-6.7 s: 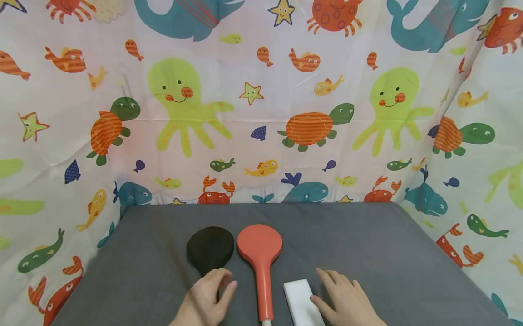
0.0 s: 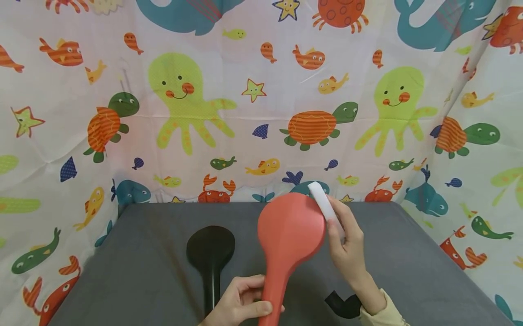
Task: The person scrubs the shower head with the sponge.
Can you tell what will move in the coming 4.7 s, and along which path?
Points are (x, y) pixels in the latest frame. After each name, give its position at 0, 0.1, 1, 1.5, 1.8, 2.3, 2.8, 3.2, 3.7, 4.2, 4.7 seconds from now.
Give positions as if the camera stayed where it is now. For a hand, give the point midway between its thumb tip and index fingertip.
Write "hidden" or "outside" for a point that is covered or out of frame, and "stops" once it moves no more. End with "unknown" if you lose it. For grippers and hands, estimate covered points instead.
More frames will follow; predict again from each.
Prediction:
coral red shower head: (284, 254) (281, 254) (289, 261) (290, 262) (292, 263) (283, 257) (283, 258) (279, 259) stops
white sponge block: (327, 209) (327, 213) (330, 211) (332, 211) (333, 210) (317, 219) (330, 220) (306, 226) (319, 222) (298, 231) (283, 254)
left hand: (276, 287) (276, 286) (279, 286) (277, 286) (277, 287) (264, 279) (259, 276) stops
right hand: (326, 209) (326, 212) (335, 211) (337, 211) (337, 208) (318, 220) (328, 215) (311, 229) (316, 225) (297, 245) (283, 265)

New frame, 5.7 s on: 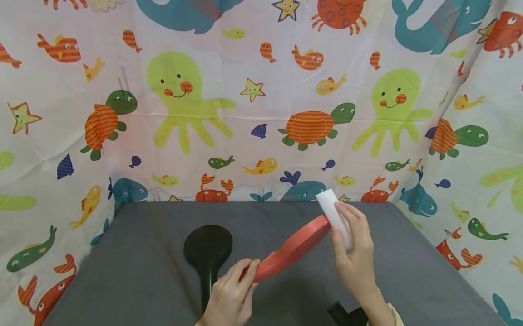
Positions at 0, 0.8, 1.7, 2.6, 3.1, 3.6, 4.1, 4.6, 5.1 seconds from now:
coral red shower head: (285, 256) (275, 247) (283, 260) (276, 256) (280, 265) (270, 252) (280, 258) (269, 242) (256, 236)
white sponge block: (335, 218) (320, 225) (296, 220) (302, 221) (282, 230) (289, 246) (307, 219) (277, 261) (267, 289)
left hand: (261, 269) (265, 267) (276, 284) (273, 282) (277, 287) (272, 276) (274, 279) (267, 267) (258, 260)
right hand: (334, 215) (320, 228) (295, 229) (298, 227) (283, 237) (288, 247) (300, 223) (276, 264) (267, 295)

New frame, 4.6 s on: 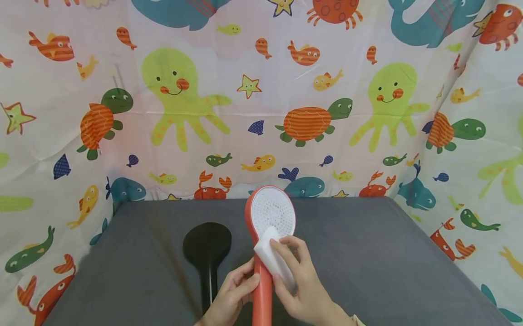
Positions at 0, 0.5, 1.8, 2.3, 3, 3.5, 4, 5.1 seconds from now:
coral red shower head: (267, 237) (255, 232) (235, 233) (244, 240) (251, 242) (246, 239) (251, 243) (238, 235)
white sponge block: (275, 256) (266, 283) (259, 296) (268, 252) (270, 273) (266, 283) (279, 241) (252, 286)
left hand: (265, 263) (256, 255) (248, 251) (256, 259) (257, 259) (256, 257) (259, 261) (247, 249)
right hand: (274, 259) (266, 289) (260, 299) (269, 252) (273, 263) (266, 274) (280, 240) (253, 291)

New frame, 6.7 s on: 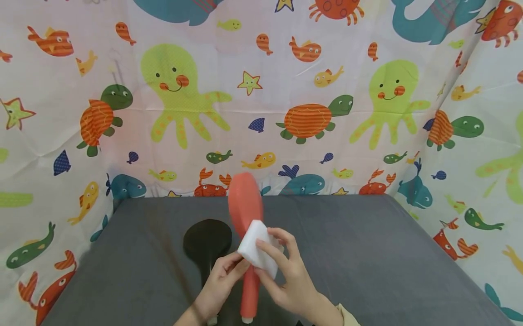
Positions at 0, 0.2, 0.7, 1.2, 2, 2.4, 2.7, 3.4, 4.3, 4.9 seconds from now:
coral red shower head: (248, 231) (241, 229) (247, 233) (239, 232) (242, 235) (232, 231) (244, 238) (244, 238) (243, 236) (241, 235)
white sponge block: (259, 248) (253, 281) (261, 238) (257, 275) (257, 259) (253, 293) (259, 235) (268, 262) (266, 264) (267, 283)
left hand: (257, 253) (250, 245) (255, 252) (247, 245) (249, 249) (241, 240) (252, 249) (253, 253) (251, 250) (246, 248)
right hand: (259, 257) (253, 288) (260, 248) (256, 281) (255, 265) (251, 295) (256, 245) (271, 256) (270, 257) (268, 271)

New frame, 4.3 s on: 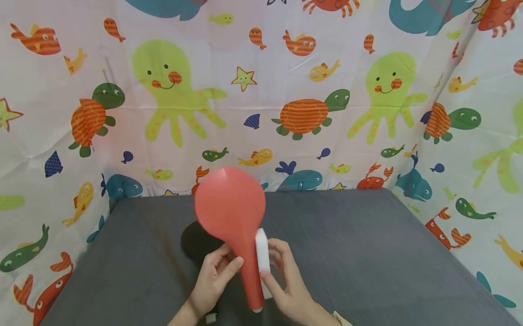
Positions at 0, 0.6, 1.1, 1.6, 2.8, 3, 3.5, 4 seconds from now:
coral red shower head: (239, 234) (237, 233) (245, 243) (224, 232) (262, 242) (263, 244) stops
white sponge block: (263, 261) (264, 280) (274, 254) (258, 283) (303, 281) (307, 283) stops
left hand: (248, 248) (243, 245) (250, 257) (235, 242) (266, 245) (267, 245) (267, 247) (261, 254)
right hand: (267, 254) (265, 268) (274, 244) (255, 287) (300, 278) (304, 276) (302, 277) (307, 271)

